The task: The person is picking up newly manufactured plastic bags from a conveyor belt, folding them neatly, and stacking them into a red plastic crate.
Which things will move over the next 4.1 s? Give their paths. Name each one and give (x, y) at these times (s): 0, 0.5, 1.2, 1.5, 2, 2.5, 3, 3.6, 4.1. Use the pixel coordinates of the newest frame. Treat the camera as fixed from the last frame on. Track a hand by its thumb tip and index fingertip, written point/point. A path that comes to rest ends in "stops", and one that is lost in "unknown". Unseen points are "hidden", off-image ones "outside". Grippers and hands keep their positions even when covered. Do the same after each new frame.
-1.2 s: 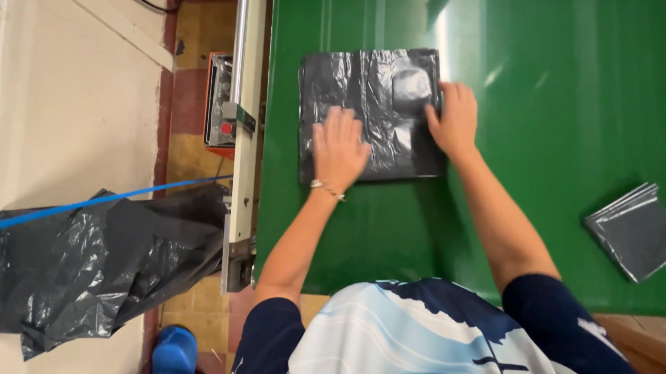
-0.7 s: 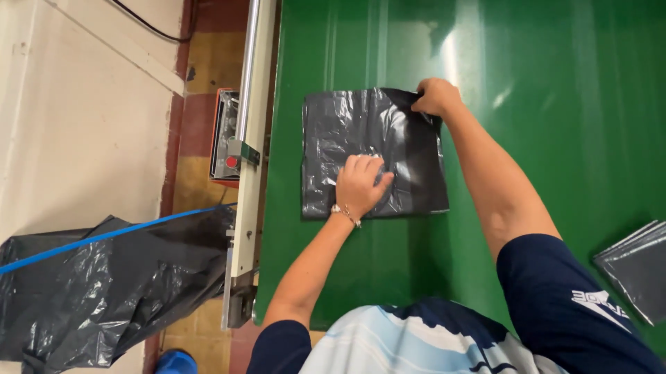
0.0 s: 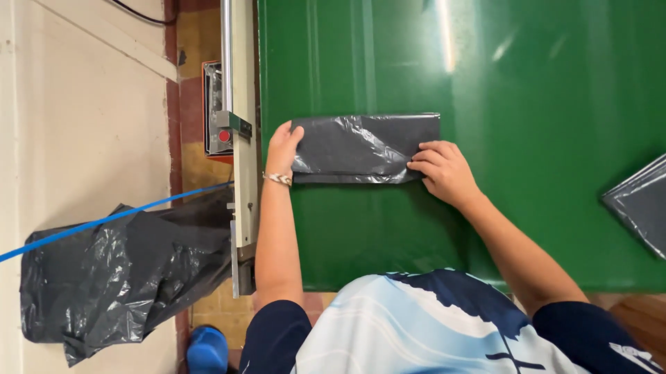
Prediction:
black plastic bag: (364, 149) (366, 150) (386, 181) (395, 172) (393, 166) (615, 201) (663, 204) hidden hidden
stack of folded black plastic bags: (640, 206) (640, 206) (640, 206) (640, 206) (640, 206) (640, 206) (641, 200) outside outside
left hand: (295, 130)/(290, 123) (359, 155)/(335, 120) (375, 220)/(372, 216) (344, 139)/(367, 172) (373, 153)/(360, 151) (583, 180)/(568, 169) (632, 173)/(616, 169) outside outside
right hand: (425, 173)/(411, 166) (364, 169)/(380, 123) (363, 228)/(360, 220) (406, 202)/(398, 201) (405, 178)/(402, 180) (642, 216)/outside outside outside outside

